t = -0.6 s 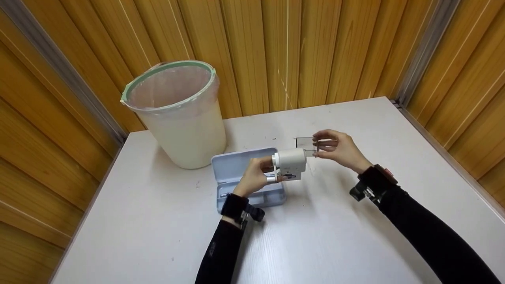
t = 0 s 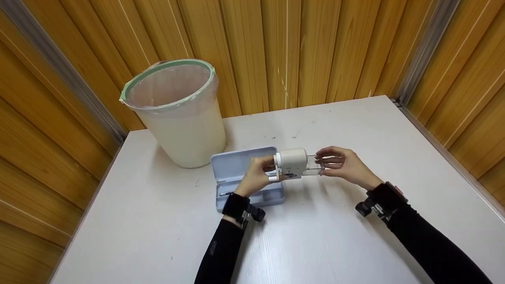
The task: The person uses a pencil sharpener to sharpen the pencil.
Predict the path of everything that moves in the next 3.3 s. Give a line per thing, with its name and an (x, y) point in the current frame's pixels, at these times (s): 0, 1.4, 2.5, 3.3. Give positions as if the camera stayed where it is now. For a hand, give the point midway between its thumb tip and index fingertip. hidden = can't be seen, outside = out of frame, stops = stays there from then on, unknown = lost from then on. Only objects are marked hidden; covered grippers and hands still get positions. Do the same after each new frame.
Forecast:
white hand-crank pencil sharpener: (292, 163) (302, 167) (312, 168) hidden
left hand: (290, 172) (301, 176) (302, 177) unknown

